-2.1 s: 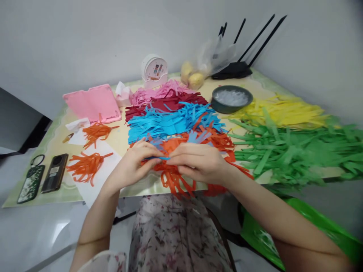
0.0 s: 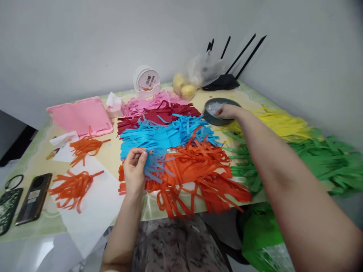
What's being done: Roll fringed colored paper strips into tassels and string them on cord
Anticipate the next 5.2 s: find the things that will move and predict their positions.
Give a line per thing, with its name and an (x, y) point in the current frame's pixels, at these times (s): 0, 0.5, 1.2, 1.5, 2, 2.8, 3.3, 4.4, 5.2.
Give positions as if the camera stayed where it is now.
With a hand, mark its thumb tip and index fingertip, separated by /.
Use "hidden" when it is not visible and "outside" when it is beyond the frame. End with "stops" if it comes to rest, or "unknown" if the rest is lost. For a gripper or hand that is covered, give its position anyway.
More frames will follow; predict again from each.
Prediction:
blue fringed paper strip: (154, 162) (158, 168) (159, 178) (154, 185) (156, 187) (153, 186) (151, 186) (155, 188) (42, 159)
small clear plastic fastener: hidden (169, 154) (166, 171) (167, 176) (169, 179) hidden hidden hidden hidden
left hand: (147, 151)/(144, 154) (159, 157)/(156, 155) (163, 173)/(161, 172) (164, 178)/(165, 179) (167, 181)/(170, 183) (164, 182)/(162, 178) (161, 181)/(159, 178) (165, 181)/(163, 179) (58, 151)/(54, 153)
right hand: (213, 110)/(213, 112) (172, 153)/(174, 151) (163, 179)/(168, 172) (165, 183)/(169, 176) (167, 186)/(172, 179) (165, 183)/(167, 177) (162, 183)/(165, 178) (166, 179)/(167, 182) (160, 176)/(157, 174)

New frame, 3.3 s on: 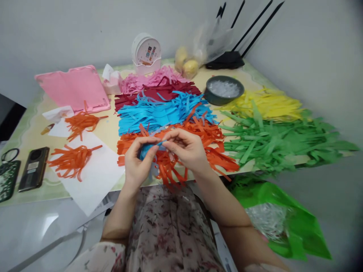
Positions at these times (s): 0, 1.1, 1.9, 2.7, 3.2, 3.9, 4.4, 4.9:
blue fringed paper strip: (149, 150) (152, 154) (35, 124) (80, 131) stops
blue fringed paper strip: hidden hidden hidden hidden hidden (170, 104) (162, 95) (174, 85)
left hand: (158, 145)/(156, 143) (163, 146)/(160, 146) (51, 121)/(47, 123) (159, 120)/(161, 120) (165, 123)/(168, 117) (165, 102)/(165, 100) (147, 93)/(149, 92) (165, 78)/(168, 76)
right hand: (160, 144)/(163, 143) (163, 143)/(165, 146) (158, 142)/(155, 142) (178, 119)/(178, 120) (178, 115)/(176, 116) unknown

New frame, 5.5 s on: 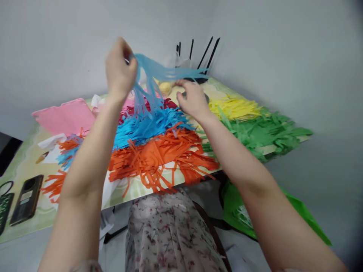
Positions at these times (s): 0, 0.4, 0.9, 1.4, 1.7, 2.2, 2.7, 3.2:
blue fringed paper strip: (149, 74) (120, 82) (132, 135) (135, 144) (130, 146) (131, 151) (141, 153) (140, 152)
left hand: (125, 58)/(129, 57) (104, 107)/(106, 104) (120, 141)/(122, 141) (115, 144)/(119, 135) (108, 155)/(120, 149) (122, 157)/(125, 145) (137, 157)/(127, 159) (134, 154)/(125, 158)
right hand: (177, 93)/(174, 90) (140, 123)/(132, 114) (139, 135)/(138, 134) (155, 133)/(152, 131) (162, 136)/(155, 144) (142, 143)/(142, 145) (145, 149)/(149, 149) (140, 148)/(144, 146)

